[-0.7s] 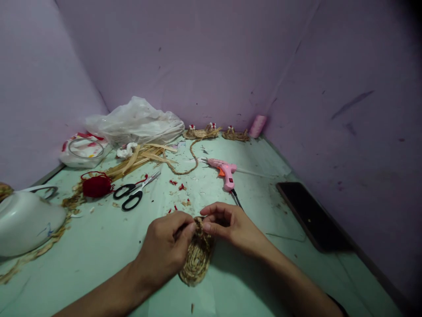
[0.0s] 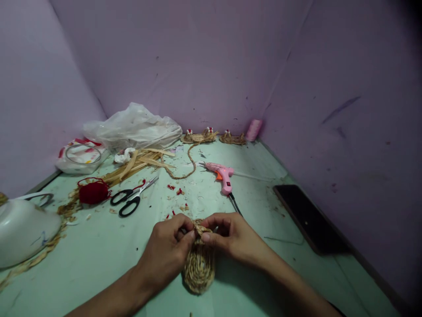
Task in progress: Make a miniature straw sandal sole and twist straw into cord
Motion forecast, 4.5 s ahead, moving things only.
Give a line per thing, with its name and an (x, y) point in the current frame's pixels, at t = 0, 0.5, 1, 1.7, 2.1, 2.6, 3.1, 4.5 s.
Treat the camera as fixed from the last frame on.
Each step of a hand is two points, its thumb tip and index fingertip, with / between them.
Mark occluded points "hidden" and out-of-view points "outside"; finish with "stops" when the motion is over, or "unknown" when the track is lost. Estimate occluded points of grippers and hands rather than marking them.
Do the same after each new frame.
miniature woven straw sandal: (199, 258) (193, 245) (190, 245) (195, 242) (196, 244) (195, 239) (194, 240) (193, 246)
left hand: (196, 233)/(193, 238) (192, 227)/(183, 223) (171, 226)/(171, 224) (189, 217)/(190, 216) (191, 216)/(191, 219) (194, 217)/(192, 225) (193, 217)/(190, 223) (185, 212)/(188, 212)
right hand: (201, 238)/(197, 232) (202, 238)/(201, 226) (207, 219)/(206, 220) (206, 222)/(200, 222) (197, 219)/(195, 225) (196, 217)/(194, 218) (197, 216)/(195, 215) (197, 227)/(202, 224)

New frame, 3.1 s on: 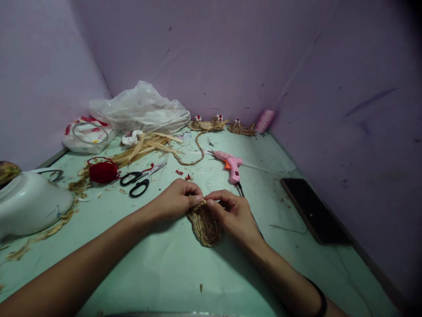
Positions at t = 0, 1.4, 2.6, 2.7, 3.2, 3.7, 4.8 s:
pink hot glue gun: (231, 161) (231, 161) (231, 161) (231, 161) (231, 161) (231, 161) (254, 206)
left hand: (204, 201)/(200, 207) (197, 196)/(198, 196) (201, 209)/(201, 216) (200, 211)/(202, 219) (205, 210)/(203, 218) (204, 207)/(201, 215) (201, 213)/(193, 224)
right hand: (208, 201)/(205, 200) (209, 210)/(213, 208) (208, 210)/(207, 209) (207, 210)/(207, 208) (238, 170)/(241, 177) (232, 170)/(234, 172) (257, 224)/(252, 225)

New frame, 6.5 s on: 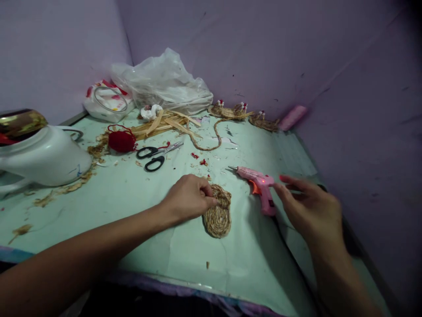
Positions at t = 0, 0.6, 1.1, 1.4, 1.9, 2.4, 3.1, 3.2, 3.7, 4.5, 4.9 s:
left hand: (217, 202)/(211, 203) (213, 195)/(212, 201) (217, 198)/(216, 199) (216, 196)/(214, 197) (213, 184)/(209, 189) (216, 198)/(215, 199) (221, 194)/(215, 196) (221, 194)/(216, 196) (203, 187)/(214, 181) (203, 194)/(207, 193) (210, 199)/(210, 200)
right hand: (272, 187)/(272, 180) (229, 200)/(229, 198) (228, 199)/(225, 202) (229, 202)/(226, 203) (241, 187)/(237, 188) (232, 194)/(223, 191) (224, 195)/(219, 195) (224, 195)/(220, 195) (232, 190)/(229, 178) (217, 219)/(217, 191) (218, 211)/(219, 198)

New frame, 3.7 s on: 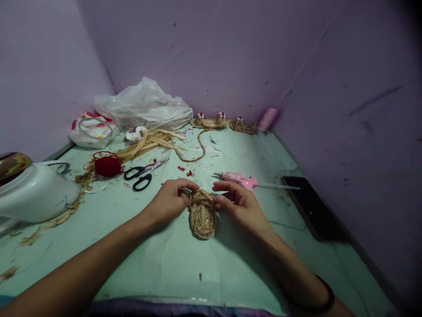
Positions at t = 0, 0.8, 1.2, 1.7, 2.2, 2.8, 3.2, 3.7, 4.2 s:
left hand: (189, 199)/(199, 191) (191, 205)/(195, 203) (194, 210)/(196, 211) (198, 210)/(198, 210) (200, 209)/(198, 208) (200, 210)/(201, 209) (200, 207)/(198, 209) (196, 212)/(196, 212) (195, 211)/(195, 211)
right hand: (215, 197)/(213, 186) (204, 228)/(200, 201) (204, 220)/(204, 207) (203, 208)/(206, 210) (204, 205)/(206, 208) (203, 205)/(207, 206) (215, 199)/(215, 202) (202, 214)/(199, 217) (203, 215)/(202, 219)

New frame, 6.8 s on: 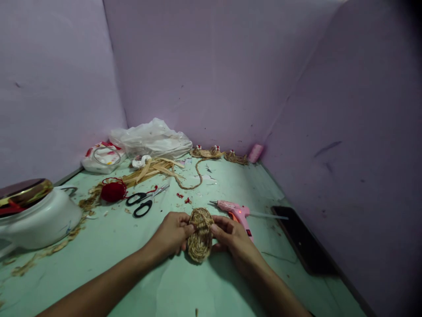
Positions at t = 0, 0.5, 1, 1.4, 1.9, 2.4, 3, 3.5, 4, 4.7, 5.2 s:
miniature woven straw sandal: (200, 235) (200, 237) (199, 236) (202, 232) (203, 230) (206, 228) (193, 247) (195, 229) (195, 234) (197, 238) (211, 215)
left hand: (195, 228)/(196, 232) (194, 230)/(194, 222) (194, 223)/(194, 227) (196, 227)/(193, 210) (196, 223)/(193, 205) (194, 236)/(198, 203) (195, 245)/(199, 233) unknown
right hand: (210, 227)/(207, 221) (208, 225)/(206, 222) (203, 228)/(206, 222) (208, 226)/(211, 217) (212, 220)/(211, 213) (206, 244)/(206, 210) (204, 242)/(197, 235) (205, 227)/(196, 222) unknown

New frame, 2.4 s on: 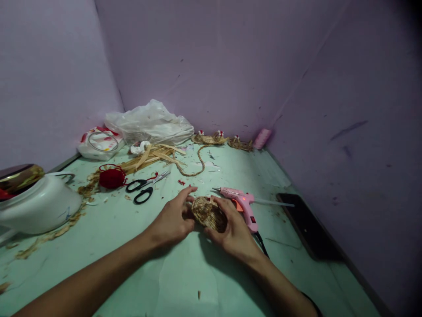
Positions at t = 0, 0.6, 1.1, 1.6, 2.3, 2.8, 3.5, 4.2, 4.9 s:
miniature woven straw sandal: (208, 215) (195, 233) (196, 215) (196, 220) (198, 224) (213, 202) (205, 213) (206, 222) (204, 215)
left hand: (195, 223)/(199, 190) (197, 232)/(201, 220) unknown
right hand: (208, 230)/(208, 197) (206, 228)/(199, 222) (206, 213)/(197, 209) unknown

